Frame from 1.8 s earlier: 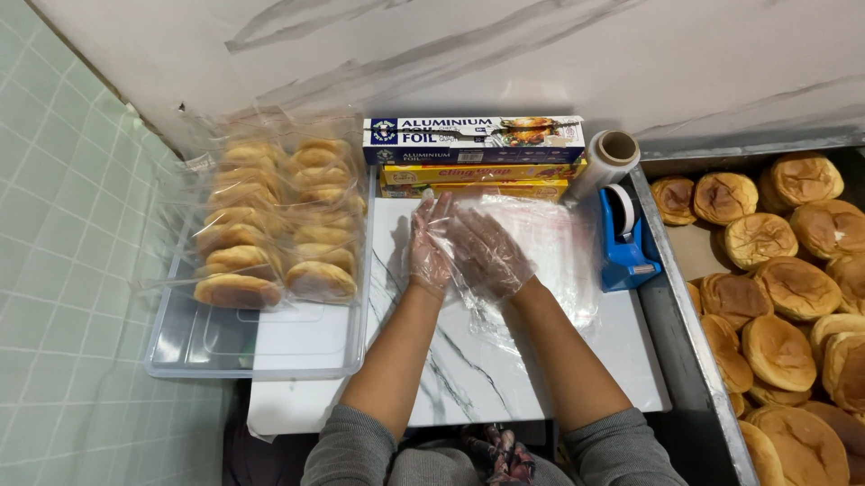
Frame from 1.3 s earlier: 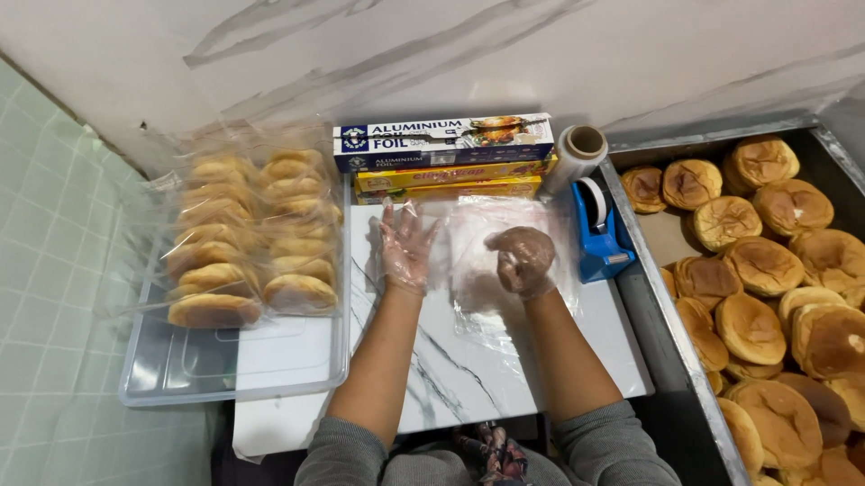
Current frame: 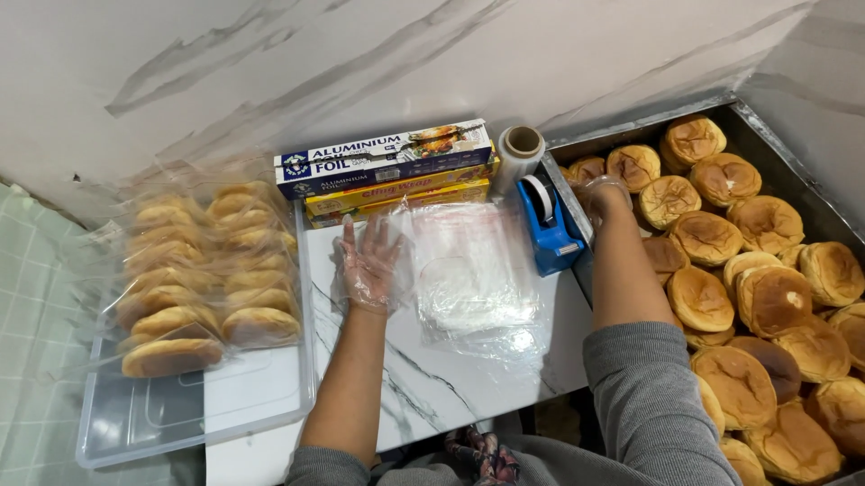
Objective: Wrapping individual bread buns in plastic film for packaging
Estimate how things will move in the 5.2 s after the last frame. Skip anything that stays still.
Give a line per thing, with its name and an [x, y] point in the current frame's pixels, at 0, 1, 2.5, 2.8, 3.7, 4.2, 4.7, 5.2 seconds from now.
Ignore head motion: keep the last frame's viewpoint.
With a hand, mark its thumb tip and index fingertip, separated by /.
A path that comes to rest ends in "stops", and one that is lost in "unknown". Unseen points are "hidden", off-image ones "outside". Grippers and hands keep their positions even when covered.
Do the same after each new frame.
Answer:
golden bread bun: hidden [596, 168] [462, 265] [473, 225] [467, 238] [446, 250] [437, 257] [435, 248]
clear plastic bag: [372, 259] [371, 260] [370, 259] [385, 244] [424, 252] [443, 251] [441, 258] [439, 246]
left hand: [339, 241]/[347, 220] [337, 242]/[345, 221] [327, 246]/[332, 219] [327, 245]/[330, 214] [412, 252]/[381, 216] [427, 247]/[404, 218] [435, 267]/[413, 220] [431, 260]/[410, 221]
right hand: [589, 226]/[589, 201] [609, 157]/[634, 165] [469, 267]/[458, 219] [479, 220]/[494, 195] [470, 234]/[484, 202] [444, 242]/[451, 216] [452, 252]/[453, 224] [458, 250]/[459, 227]

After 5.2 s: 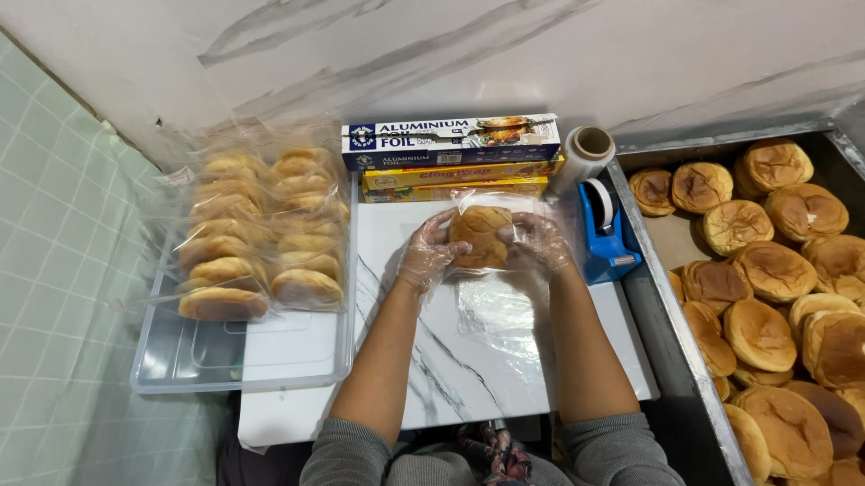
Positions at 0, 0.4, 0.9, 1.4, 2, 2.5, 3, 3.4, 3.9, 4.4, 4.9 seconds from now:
golden bread bun: [480, 238] [473, 234] [471, 245] [469, 249] [452, 225] [448, 218] [477, 225] [467, 228] [472, 232] [469, 231] [477, 238]
clear plastic bag: [484, 236] [482, 234] [482, 243] [480, 246] [473, 203] [459, 203] [479, 213] [471, 214] [475, 216] [473, 216] [480, 225]
left hand: [474, 249]/[459, 207] [483, 272]/[471, 225] [489, 264]/[477, 226] [484, 254]/[472, 228] [449, 216]/[447, 217] [446, 216]/[445, 221] [447, 213]/[442, 205] [424, 218]/[432, 213] [425, 221]/[436, 216] [422, 218]/[432, 213] [448, 219]/[450, 220]
right hand: [502, 244]/[506, 220] [495, 235]/[505, 209] [487, 235]/[495, 219] [495, 239]/[495, 225] [533, 209]/[534, 213] [486, 229]/[485, 226] [516, 208]/[518, 212] [513, 207]/[511, 215] [525, 204]/[519, 209] [527, 209]/[521, 208] [488, 239]/[495, 212]

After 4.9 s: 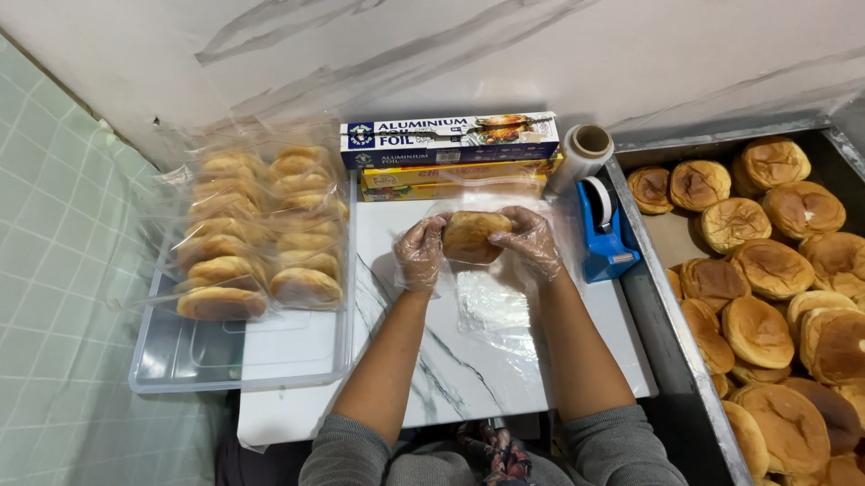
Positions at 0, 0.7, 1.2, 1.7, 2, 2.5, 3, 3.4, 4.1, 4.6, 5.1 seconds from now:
golden bread bun: [476, 236] [483, 232] [475, 244] [476, 245] [470, 243] [459, 230] [456, 226] [488, 256] [278, 312] [308, 310] [308, 315]
clear plastic bag: [478, 223] [483, 229] [476, 231] [478, 230] [473, 228] [463, 215] [462, 211] [491, 234] [277, 299] [308, 300] [308, 308]
left hand: [446, 217]/[448, 217] [469, 242]/[458, 220] [450, 214]/[448, 214] [474, 246]/[461, 220] [466, 237]/[452, 216] [448, 222]/[432, 212] [450, 219]/[432, 207] [482, 252]/[467, 224] [272, 318]/[255, 284] [320, 322]/[301, 297] [292, 307]/[251, 269]
right hand: [487, 237]/[493, 210] [492, 238]/[501, 218] [485, 232]/[491, 214] [492, 232]/[497, 214] [508, 217]/[509, 217] [505, 229]/[506, 226] [524, 208]/[525, 205] [513, 206]/[522, 206] [526, 204]/[523, 207] stops

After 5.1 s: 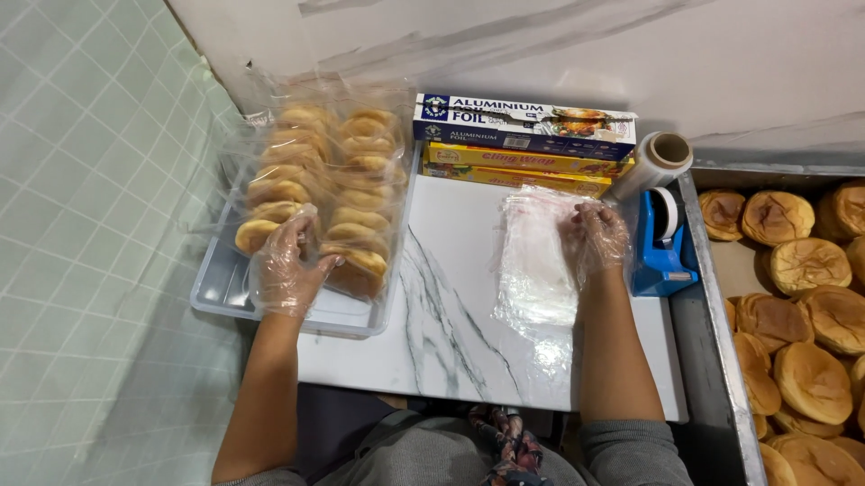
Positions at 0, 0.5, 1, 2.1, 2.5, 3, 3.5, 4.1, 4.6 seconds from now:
golden bread bun: [354, 271] [345, 293] [345, 296] [255, 253] stops
clear plastic bag: [355, 265] [347, 285] [345, 287] [254, 247] stops
left hand: [341, 261]/[312, 218] [329, 288]/[303, 262] [333, 296]/[327, 271] [210, 221]/[197, 218] [271, 264]/[195, 240] [286, 265]/[227, 242] [272, 263]/[223, 243] [467, 278]/[467, 256] [516, 255]/[508, 218]
right hand: [582, 204]/[581, 208] [583, 204]/[579, 207] [581, 206]/[582, 209] [575, 204]/[592, 211] [580, 205]/[597, 212] [576, 204]/[595, 210] [577, 206]/[595, 210] [574, 203]/[581, 207] [535, 228]/[540, 205]

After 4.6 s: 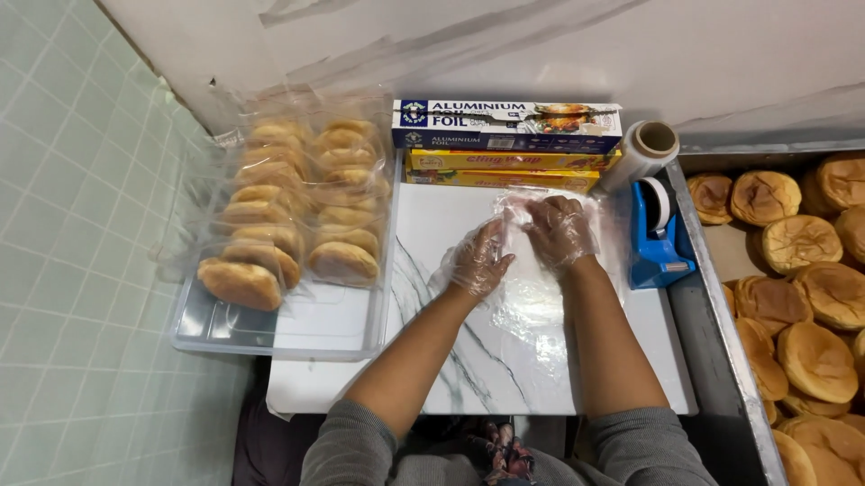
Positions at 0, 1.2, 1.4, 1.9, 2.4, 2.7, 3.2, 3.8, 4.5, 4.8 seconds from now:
clear plastic bag: [532, 257] [533, 250] [534, 251] [539, 253] [529, 265] [527, 266] [526, 266] [532, 233] [540, 231] [541, 239]
left hand: [510, 259]/[498, 222] [505, 250]/[506, 231] [519, 257]/[508, 224] [510, 255]/[507, 231] [508, 255]/[501, 248] [501, 257]/[503, 255] [513, 259]/[509, 252] [490, 230]/[483, 214] [507, 250]/[497, 225] [502, 243]/[496, 224]
right hand: [527, 230]/[530, 207] [545, 219]/[550, 212] [535, 220]/[550, 226] [552, 218]/[557, 214] [537, 243]/[537, 237] [540, 240]/[538, 238] [534, 250]/[529, 238] [555, 215]/[563, 214] [544, 209]/[540, 199] [548, 233]/[528, 201]

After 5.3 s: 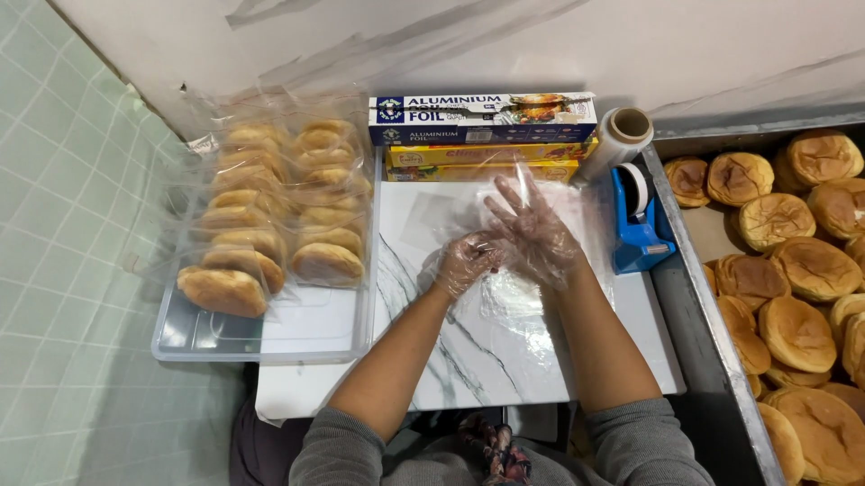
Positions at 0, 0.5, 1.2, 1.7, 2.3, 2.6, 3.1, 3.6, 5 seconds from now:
clear plastic bag: [524, 220] [525, 223] [534, 213] [522, 243] [513, 250] [509, 253] [511, 257] [510, 240] [479, 259]
left hand: [502, 250]/[497, 234] [501, 248]/[492, 240] [516, 279]/[515, 251] [477, 212]/[490, 211] [465, 220]/[488, 207] [472, 213]/[482, 205] [468, 217]/[484, 210] [457, 224]/[473, 204] [417, 239]/[436, 189]
right hand: [513, 231]/[519, 165] [517, 209]/[501, 189] [538, 203]/[548, 157] [524, 221]/[499, 187] [529, 210]/[490, 188] [508, 228]/[471, 215] [495, 246]/[477, 199] [516, 236]/[507, 190] [474, 244]/[482, 188]

